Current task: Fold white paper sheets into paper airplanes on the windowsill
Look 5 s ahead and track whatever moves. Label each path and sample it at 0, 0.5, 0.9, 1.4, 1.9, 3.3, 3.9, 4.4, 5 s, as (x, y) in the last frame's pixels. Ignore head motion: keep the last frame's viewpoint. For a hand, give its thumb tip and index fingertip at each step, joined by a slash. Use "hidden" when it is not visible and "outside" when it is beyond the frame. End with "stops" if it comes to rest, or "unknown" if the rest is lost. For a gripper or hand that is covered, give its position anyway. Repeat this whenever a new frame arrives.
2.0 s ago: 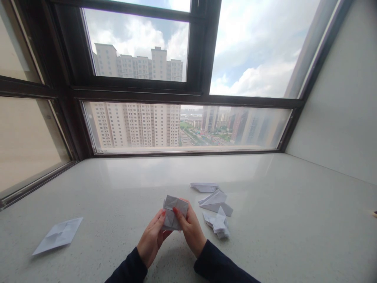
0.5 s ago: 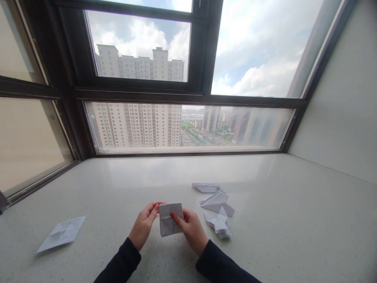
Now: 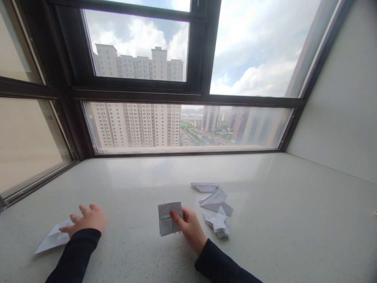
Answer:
single folded paper square: (57, 236) (121, 221) (168, 210) (173, 215) (170, 216) hidden hidden hidden hidden
left hand: (103, 211)/(100, 203) (91, 212)/(95, 208) (161, 219)/(175, 205) (165, 220)/(171, 199) (170, 217)/(169, 208) (167, 219)/(168, 211) (169, 225)/(170, 216) (166, 223)/(170, 220) (171, 229)/(172, 214)
right hand: (172, 212)/(169, 218) (172, 212)/(170, 218) (172, 211)/(172, 218) (171, 216)/(169, 219) (176, 208)/(169, 218) (174, 216)/(174, 223) (173, 222)/(171, 219) (175, 222)/(173, 222) (173, 216)/(176, 223)

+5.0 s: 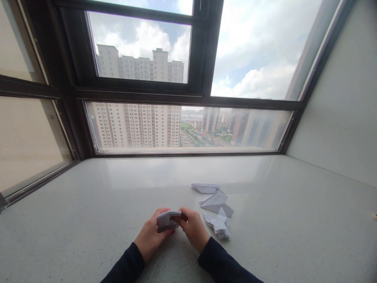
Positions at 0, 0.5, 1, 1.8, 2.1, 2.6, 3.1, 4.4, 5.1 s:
stack of folded paper squares: (168, 220) (169, 219) (168, 220) (239, 266) (238, 263) (238, 263) (238, 252) stops
left hand: (172, 229)/(173, 215) (168, 219)/(170, 218) (168, 218)/(170, 215) (157, 206)/(162, 212) (154, 205)/(158, 209) (154, 205)/(158, 210) (158, 208)/(156, 222) (164, 222)/(164, 235) (164, 223)/(164, 235)
right hand: (174, 217)/(176, 224) (173, 217)/(175, 224) (172, 219)/(173, 224) (244, 265)/(243, 265) (243, 259)/(244, 260) (245, 258)/(237, 241) (186, 270)/(184, 235) (158, 242)/(157, 226) (159, 242)/(158, 227)

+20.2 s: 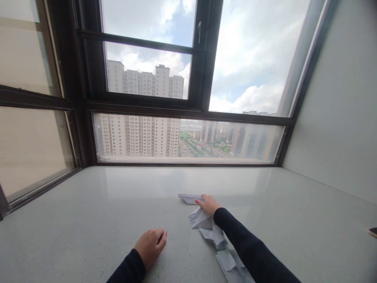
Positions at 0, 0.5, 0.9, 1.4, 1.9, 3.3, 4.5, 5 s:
stack of folded paper squares: (231, 267) (231, 267) (234, 264) (164, 246) stops
narrow white paper airplane: (192, 199) (168, 201) (168, 201) (168, 201) (167, 204) (163, 208) stops
wide triangular paper airplane: (201, 218) (178, 228) (178, 228) (178, 228) (178, 228) (180, 224) (182, 237) (191, 229)
star-shaped folded paper stack: (214, 237) (214, 237) (210, 242) (153, 220) (155, 222) (150, 222) stops
left hand: (165, 234)/(164, 247) (165, 235)/(165, 247) (165, 236)/(165, 246) (162, 224)/(162, 236) (157, 225)/(158, 215) (176, 245)/(180, 241) (164, 231)/(168, 223) (198, 255)/(196, 232)
right hand: (197, 201)/(200, 197) (193, 211)/(192, 205) outside/(229, 240) (179, 221)/(178, 209) (168, 213)/(172, 201) (184, 220)/(183, 205) (212, 233)/(200, 215) (209, 226)/(198, 205)

